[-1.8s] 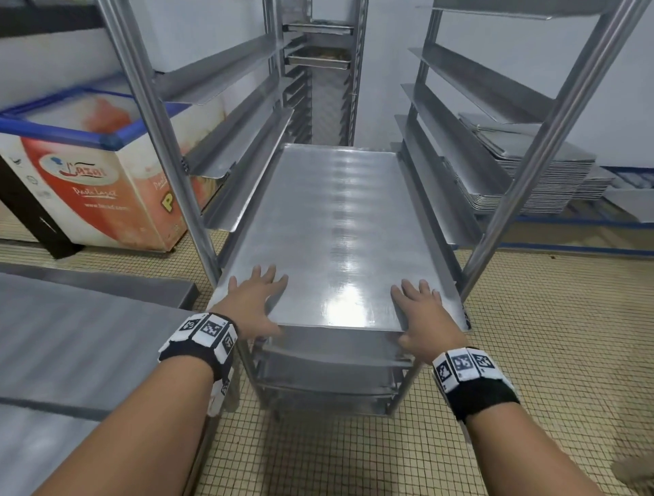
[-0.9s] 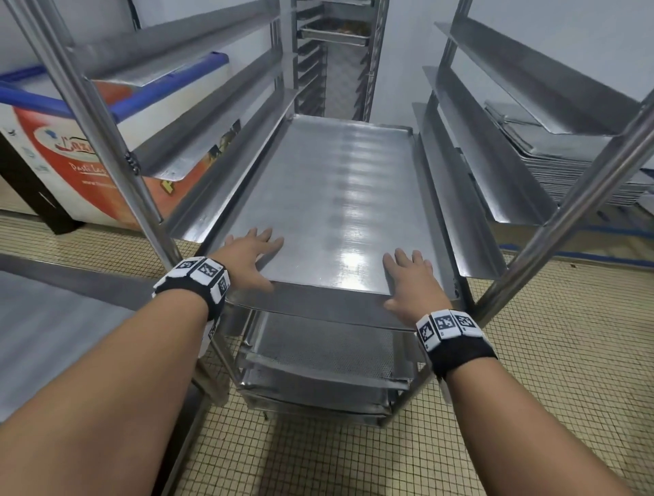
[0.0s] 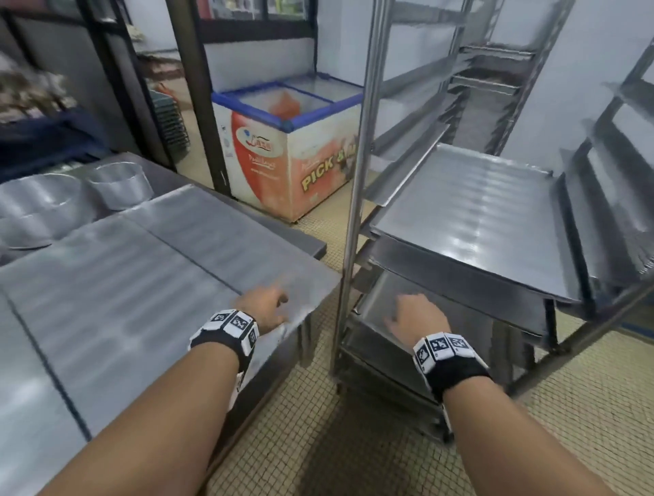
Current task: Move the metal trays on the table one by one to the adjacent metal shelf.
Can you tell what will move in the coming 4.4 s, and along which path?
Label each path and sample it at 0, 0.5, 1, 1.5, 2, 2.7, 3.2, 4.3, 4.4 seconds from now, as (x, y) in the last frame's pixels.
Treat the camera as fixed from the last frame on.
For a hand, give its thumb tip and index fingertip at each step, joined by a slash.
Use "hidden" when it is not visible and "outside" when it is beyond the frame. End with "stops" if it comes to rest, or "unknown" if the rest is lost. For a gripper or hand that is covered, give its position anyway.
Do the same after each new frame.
flat metal baking tray: (26, 409) outside outside outside outside (91, 361) (108, 333) (115, 361) (115, 370)
left hand: (285, 314)/(286, 300) outside outside outside outside (63, 474)/outside (77, 443)/outside (78, 477)/outside (77, 489)/outside
right hand: (392, 316)/(396, 310) (116, 449)/(128, 420) outside/(84, 480) (144, 432)/(173, 389) (176, 400)/(205, 361) (232, 346)/(256, 326) (232, 326)/(251, 311) (235, 334)/(248, 326) (241, 341)/(254, 333)

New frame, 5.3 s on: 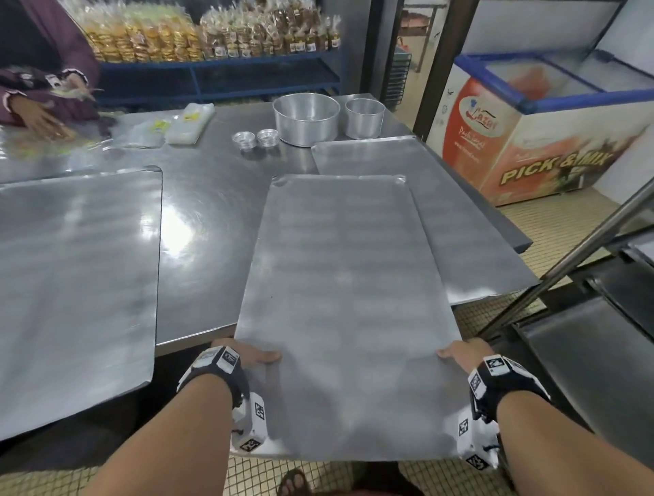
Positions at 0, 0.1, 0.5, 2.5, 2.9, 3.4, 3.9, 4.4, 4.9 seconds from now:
flat metal baking tray: (345, 297) (345, 295) (350, 292) (409, 353) outside outside outside outside outside
left hand: (285, 361)/(254, 357) (290, 358)/(259, 357) (265, 322)/(247, 336) (312, 277)/(304, 272) (374, 343)/(368, 323) (464, 334)/(447, 318) (534, 284)/(518, 273) (600, 259)/(585, 245) outside/(645, 225)
right hand: (443, 353)/(460, 358) (437, 353)/(454, 355) (434, 329)/(445, 335) outside outside outside outside outside unknown

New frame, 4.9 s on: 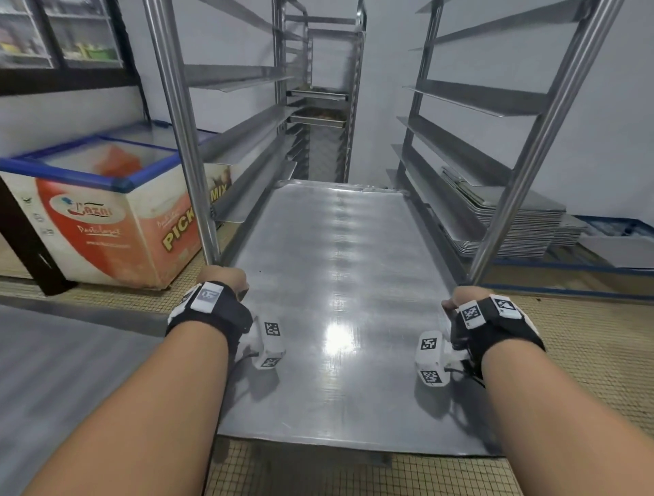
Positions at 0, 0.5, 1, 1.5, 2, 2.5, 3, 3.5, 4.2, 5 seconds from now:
flat metal baking tray: (342, 286) (345, 271) (336, 283) (334, 284) (348, 237) (356, 210) (357, 203) (353, 205) (326, 213) (326, 213)
flat metal baking tray: (56, 384) (56, 384) (56, 384) (56, 384) (56, 384) (56, 384) (56, 384) (56, 384) (11, 429) (24, 468)
left hand: (245, 282)/(230, 279) (252, 271)/(239, 266) (296, 356)/(269, 326) (272, 411)/(299, 333) (297, 337)/(315, 281) (297, 286)/(317, 246) (300, 270)/(319, 236) (298, 290)/(294, 251) (116, 455)/(81, 445) outside

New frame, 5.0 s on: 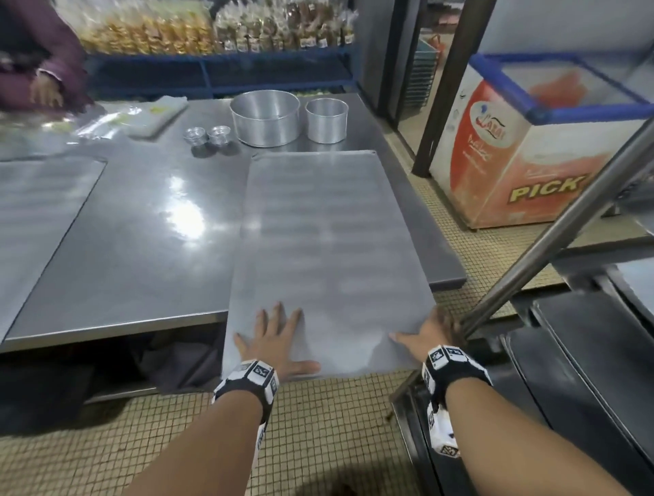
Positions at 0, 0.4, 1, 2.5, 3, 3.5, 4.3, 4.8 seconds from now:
flat metal baking tray: (325, 251) (324, 256) (290, 269) (67, 313) (36, 294) (27, 275) (40, 270) (59, 282)
left hand: (321, 366)/(297, 309) (303, 357)/(242, 314) (219, 371)/(154, 379) outside outside outside outside outside
right hand: (392, 334)/(443, 304) (382, 349)/(427, 337) (340, 378)/(398, 355) (33, 421)/(132, 367) outside/(85, 330) outside/(9, 339) outside outside/(27, 366)

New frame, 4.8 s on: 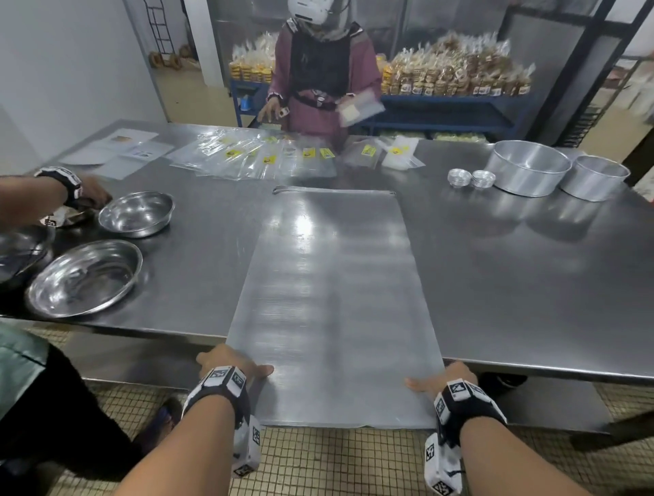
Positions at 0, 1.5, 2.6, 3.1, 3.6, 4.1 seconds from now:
flat metal baking tray: (335, 291) (351, 331) (423, 434) outside outside hidden
left hand: (279, 355)/(234, 362) (274, 348)/(257, 354) (330, 405)/(304, 401) (475, 439)/(446, 420) outside/(647, 421) outside
right hand: (396, 384)/(438, 386) (423, 375)/(437, 393) outside outside unknown

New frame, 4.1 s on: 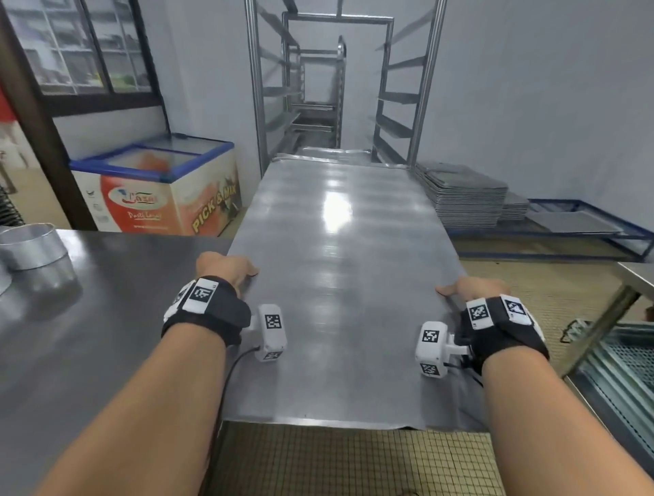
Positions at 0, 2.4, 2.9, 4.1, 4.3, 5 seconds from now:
flat metal baking tray: (345, 261) (336, 168) (334, 155) (337, 144) stops
left hand: (257, 269)/(236, 269) (289, 154)/(273, 155) (318, 181)/(313, 169) (310, 172)/(315, 169) (311, 169)/(314, 165) (323, 161)/(320, 144)
right hand: (439, 288)/(455, 293) (386, 162)/(393, 166) (352, 163)/(364, 169) (365, 174)/(366, 169) (364, 169)/(365, 165) (354, 164)/(358, 163)

